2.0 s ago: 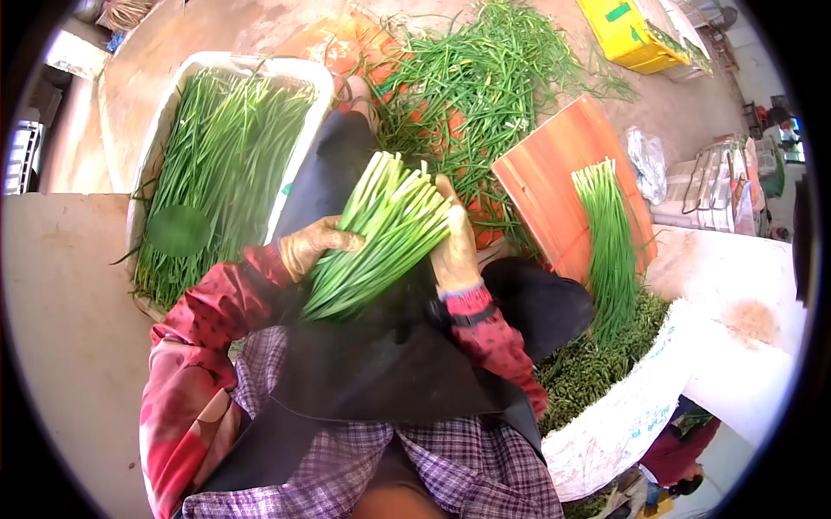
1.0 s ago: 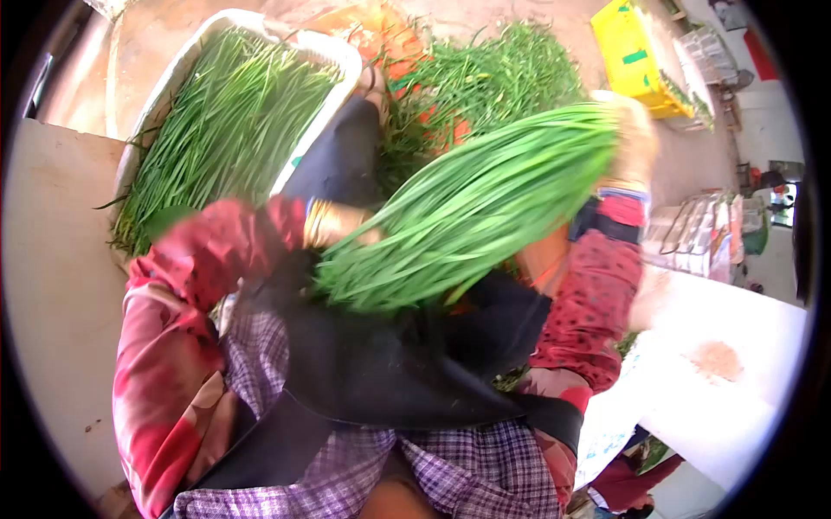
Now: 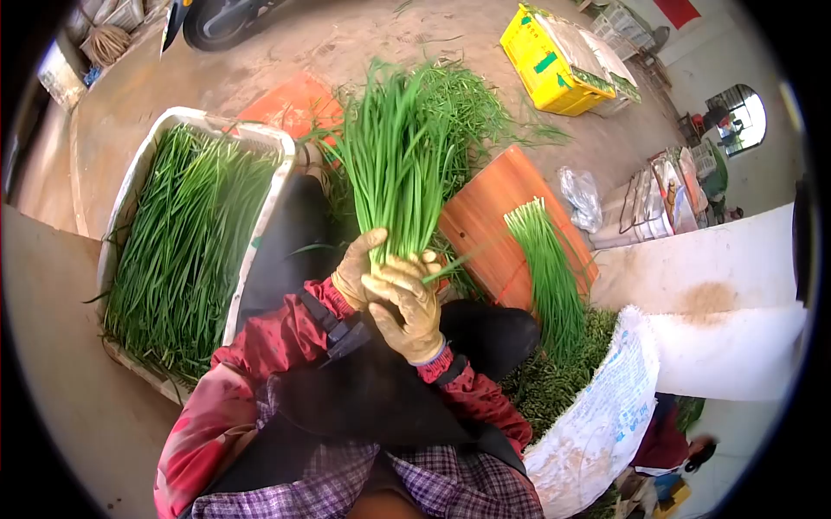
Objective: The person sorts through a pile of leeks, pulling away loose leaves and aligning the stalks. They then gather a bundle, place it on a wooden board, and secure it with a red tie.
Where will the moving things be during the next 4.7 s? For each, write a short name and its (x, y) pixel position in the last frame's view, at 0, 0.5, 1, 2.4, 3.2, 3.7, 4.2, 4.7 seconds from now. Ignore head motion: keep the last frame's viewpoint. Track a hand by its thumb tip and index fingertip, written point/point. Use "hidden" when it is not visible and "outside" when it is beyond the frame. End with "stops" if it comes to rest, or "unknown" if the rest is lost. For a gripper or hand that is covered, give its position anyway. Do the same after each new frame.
bunch of green leeks: (396, 182) (391, 188) (526, 360) (539, 270) (547, 286) (541, 281) (546, 276) (536, 275)
slim bunch of green leeks: (551, 275) (551, 275) (551, 275) (583, 239) hidden hidden hidden hidden
red tie: hidden hidden hidden hidden (556, 223) (556, 223) (523, 275) (535, 242)
left hand: (375, 224)/(430, 252) (390, 255)/(401, 253) (499, 317)/(533, 302) (563, 210)/(577, 169) (529, 251)/(567, 231) (527, 252)/(556, 230) (526, 248)/(554, 225) (547, 234)/(547, 226)
right hand: (375, 301)/(373, 281) (399, 313)/(411, 293) (468, 359)/(450, 350) (587, 259)/(603, 239) (540, 259)/(556, 231) (521, 297)/(517, 284) (540, 255)/(539, 252) (552, 236)/(553, 238)

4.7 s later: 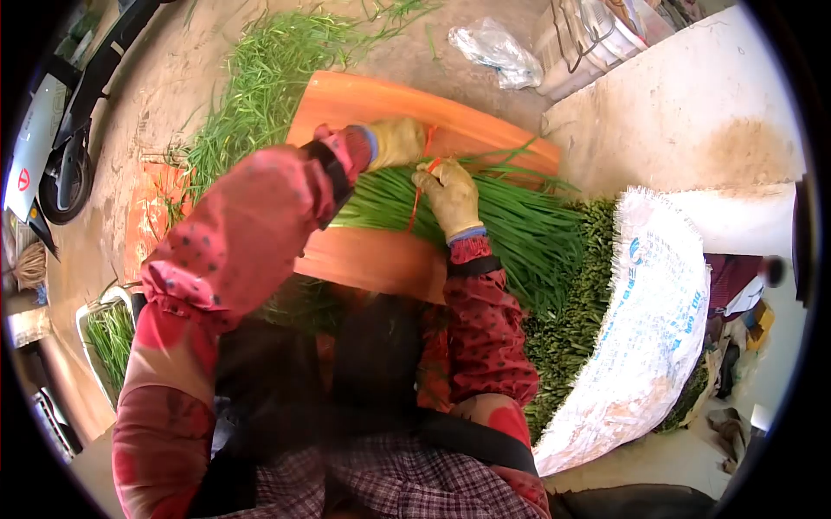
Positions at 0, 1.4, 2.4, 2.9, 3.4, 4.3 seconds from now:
red tie: (425, 175) (423, 180) (429, 180) (428, 186) (420, 207) (416, 213)
left hand: (415, 172)/(416, 154) (424, 159)/(433, 155) (421, 161)/(423, 156) (416, 165)/(421, 160) (426, 157)/(423, 154) (411, 216)/(401, 172)
right hand: (417, 177)/(423, 175) (422, 175)/(424, 174) (422, 168)/(424, 171) (415, 165)/(418, 173) (418, 161)/(429, 159) (409, 257)/(401, 251)

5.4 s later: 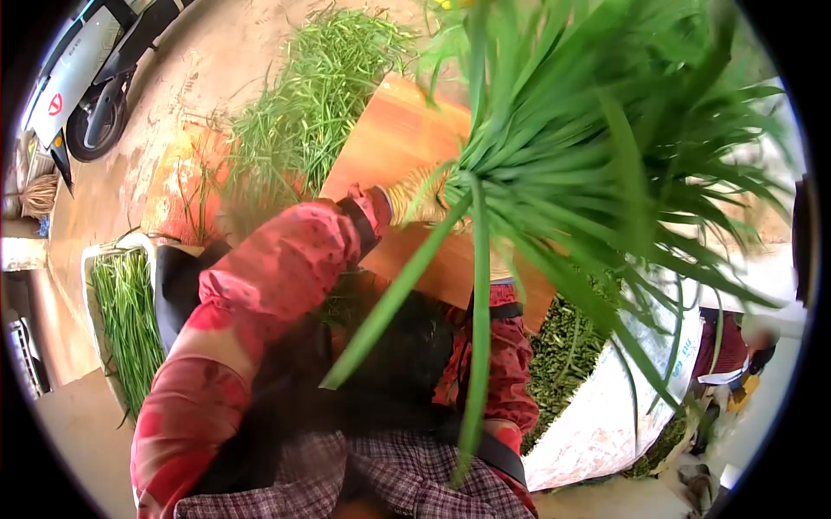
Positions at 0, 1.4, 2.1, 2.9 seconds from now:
bunch of green leeks: (558, 149) (494, 211) (480, 225) (496, 205)
red tie: hidden (457, 212) (453, 236) (466, 202)
left hand: (478, 211)/(484, 178) (411, 221)/(441, 172) (434, 196)/(439, 200) (426, 223)/(449, 169)
right hand: (469, 230)/(472, 216) (472, 221)/(462, 225) (447, 260)/(444, 259) (467, 209)/(457, 211)

